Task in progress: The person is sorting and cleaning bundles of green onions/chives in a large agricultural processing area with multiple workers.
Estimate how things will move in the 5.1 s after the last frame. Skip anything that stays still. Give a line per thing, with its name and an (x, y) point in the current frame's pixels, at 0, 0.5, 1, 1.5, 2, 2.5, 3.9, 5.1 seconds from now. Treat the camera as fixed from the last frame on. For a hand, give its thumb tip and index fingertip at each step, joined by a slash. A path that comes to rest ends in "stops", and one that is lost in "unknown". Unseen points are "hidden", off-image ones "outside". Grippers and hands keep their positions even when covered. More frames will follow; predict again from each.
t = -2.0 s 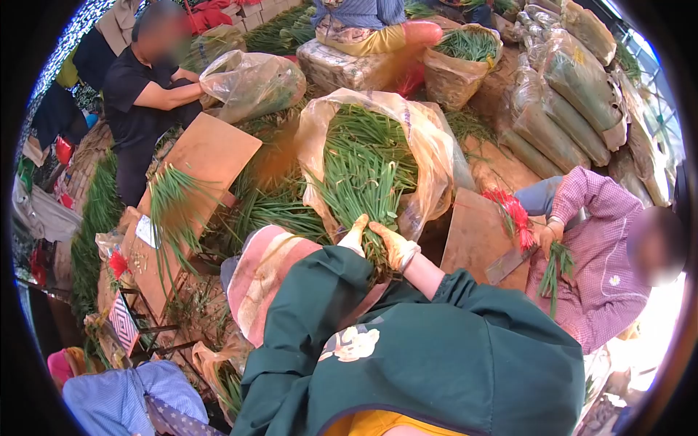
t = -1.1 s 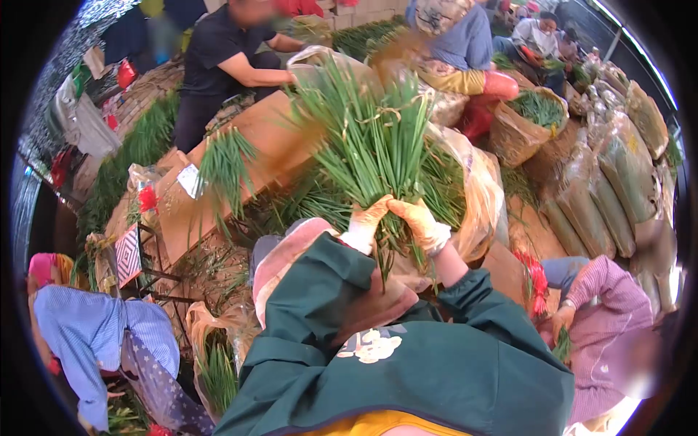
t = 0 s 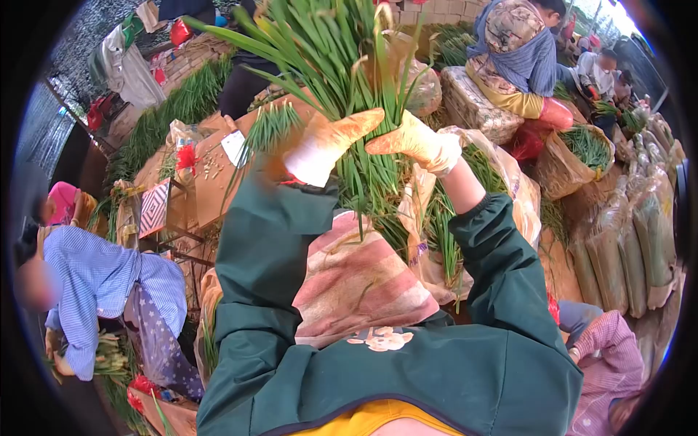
bunch of green chives: (344, 93) (299, 180) (314, 246) (313, 250) (324, 236) (333, 238) (308, 251) (309, 253)
left hand: (352, 108)/(371, 99) (295, 194)/(307, 179) (294, 237)/(317, 231) (289, 239)/(313, 227) (307, 262)/(312, 261) (322, 277)/(327, 268) (300, 256)/(315, 232) (295, 259)/(310, 236)
right hand: (370, 151)/(351, 116) (324, 221)/(317, 193) (314, 213)/(307, 220) (369, 247)/(376, 217) (375, 253)/(368, 237) (387, 258)/(376, 253) (357, 286)/(362, 272) (410, 277)/(406, 262)

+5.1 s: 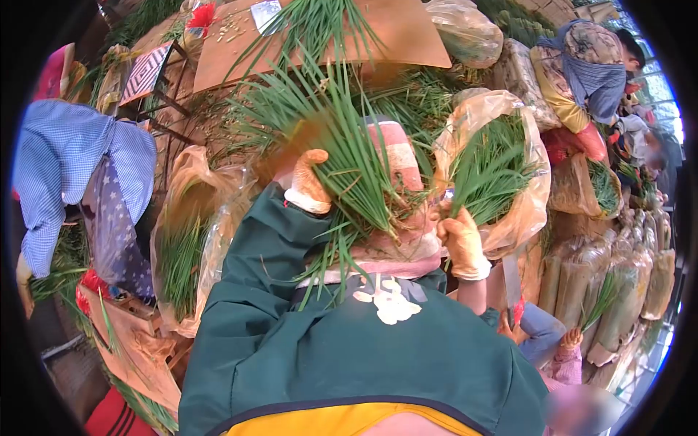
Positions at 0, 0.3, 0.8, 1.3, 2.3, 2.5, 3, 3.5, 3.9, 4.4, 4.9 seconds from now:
bunch of green chives: (338, 153) (328, 150) (340, 154) (346, 158) (412, 159) (429, 178) (397, 146) (560, 103) (487, 169) hidden hidden
translucent orange plastic bag of chives: (491, 174) (491, 174) (491, 174) (491, 174) (491, 174) (491, 174) (491, 174) (491, 174) (476, 171) (550, 172) (525, 170)
left hand: (320, 154)/(346, 132) (331, 150)/(361, 124) (335, 155)/(350, 136) (331, 152)/(346, 136) (359, 190)/(362, 181) (349, 194)/(349, 182) (349, 215)/(351, 203) (535, 184)/(539, 165) (446, 152)/(440, 137) (491, 41)/(483, 34) (516, 63)/(512, 50)
right hand: (442, 222)/(441, 203) (380, 223)/(392, 199) (437, 215)/(434, 213) (433, 198)/(425, 206) (454, 217)/(445, 218) (469, 221)/(460, 222) (423, 239)/(451, 190) (530, 199)/(553, 191) (524, 208)/(526, 210) (620, 232)/(619, 224) (601, 232)/(600, 222)

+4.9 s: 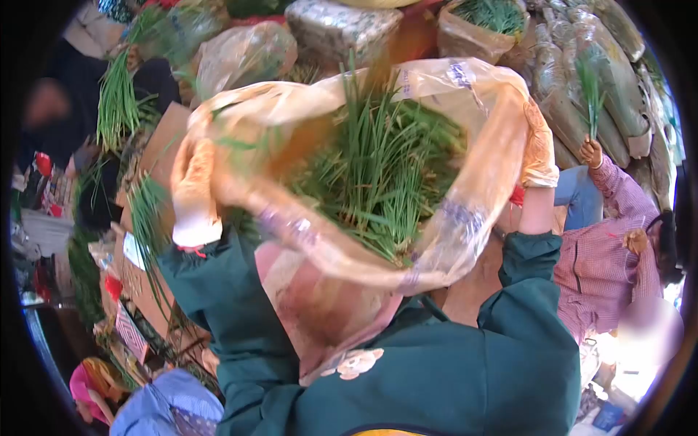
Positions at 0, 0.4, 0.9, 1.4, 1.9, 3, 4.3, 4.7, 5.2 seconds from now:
translucent orange plastic bag of chives: (365, 174) (385, 188) (350, 140) (371, 188) (335, 191) (256, 195) (362, 244) (350, 267) (390, 273)
bunch of green chives: hidden hidden hidden hidden hidden (376, 184) (385, 259) (414, 253) (499, 181)
left hand: (212, 144)/(210, 115) (335, 162)/(278, 104) (234, 77)/(235, 67) (121, 122)/(120, 76) (99, 176)/(105, 127) (109, 178)/(107, 153) (204, 218)/(211, 212) (215, 248)/(223, 243) (219, 235)/(227, 228)
right hand: (530, 103)/(520, 86) (414, 176)/(401, 163) (346, 122)/(364, 99) (465, 232)/(470, 225) (337, 104)/(315, 84) (352, 197)/(327, 171) (348, 273)/(323, 238) (447, 188)/(446, 142) (635, 99)/(615, 80)

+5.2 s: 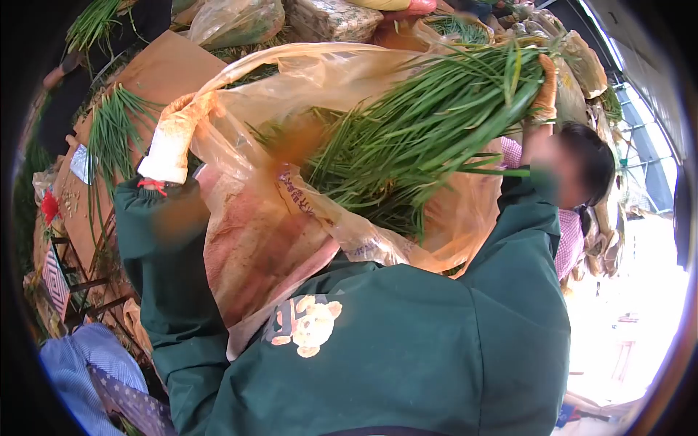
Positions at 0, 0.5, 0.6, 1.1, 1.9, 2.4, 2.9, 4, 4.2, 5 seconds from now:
translucent orange plastic bag of chives: (349, 169) (358, 177) (354, 174) (269, 148) stops
bunch of green chives: (442, 120) (498, 97) (488, 93) (406, 123) (270, 174) (254, 126) hidden (210, 287) (208, 288) (95, 259)
left hand: (206, 98)/(213, 99) (195, 118)/(195, 113) (194, 124)/(192, 115) (302, 57)/(284, 5) (226, 151)/(251, 123) (190, 87)/(210, 61) unknown
right hand: (549, 60)/(535, 52) (605, 53)/(588, 36) (597, 42)/(578, 27) outside (333, 220)/(326, 150) (192, 100)/(204, 35) unknown

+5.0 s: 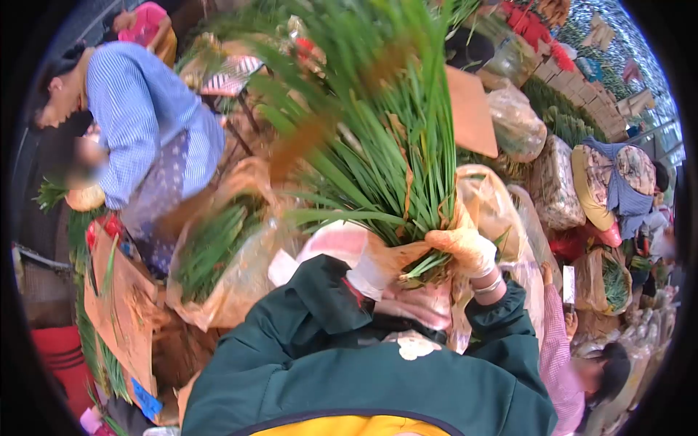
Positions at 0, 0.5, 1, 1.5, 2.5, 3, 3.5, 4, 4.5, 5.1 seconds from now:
bunch of green chives: (382, 142) (414, 125) (442, 143) (411, 174) (408, 185) (365, 177) (401, 175) (406, 193) (467, 180) (411, 156)
smaller bunch of green chives: hidden hidden hidden (470, 166) (466, 152) (551, 219) (525, 232) (569, 229) (632, 142) hidden
left hand: (425, 250)/(421, 226) (407, 184)/(404, 146) (424, 159)/(431, 124) (415, 125)/(420, 115) (411, 150)/(422, 129) (339, 102)/(343, 110) (383, 119)/(396, 109) (413, 145)/(430, 121) (467, 165)/(488, 157) (417, 96)/(421, 100)
right hand: (429, 241)/(423, 187) (427, 207)/(426, 162) (463, 161)/(463, 124) (468, 152)/(459, 128) (455, 193)/(457, 176) (562, 207)/(554, 188) (557, 196)/(552, 186) (643, 205)/(641, 170) unknown

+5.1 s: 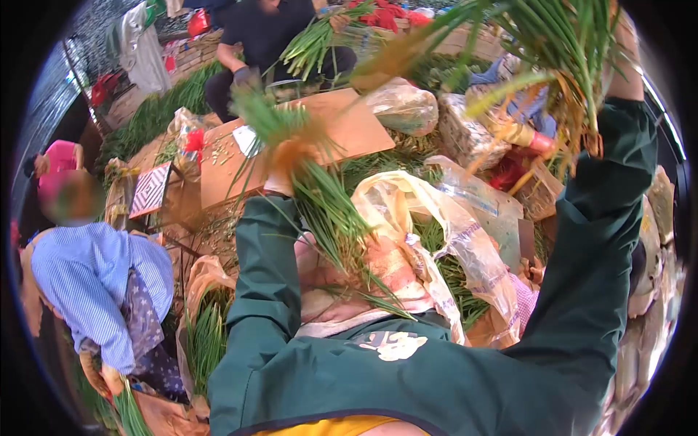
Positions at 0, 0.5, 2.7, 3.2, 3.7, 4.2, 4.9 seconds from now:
bunch of green chives: (311, 191) (200, 184) (189, 261) (241, 240) (252, 230) (222, 231) (290, 222)
smaller bunch of green chives: (551, 54) (360, 304) (341, 293) stops
left hand: (291, 143)/(297, 144) (138, 158)/(143, 155) (127, 295)/(124, 286) (176, 246)/(169, 253) (220, 197)/(232, 186) (151, 255)/(148, 240) (240, 190)/(252, 180)

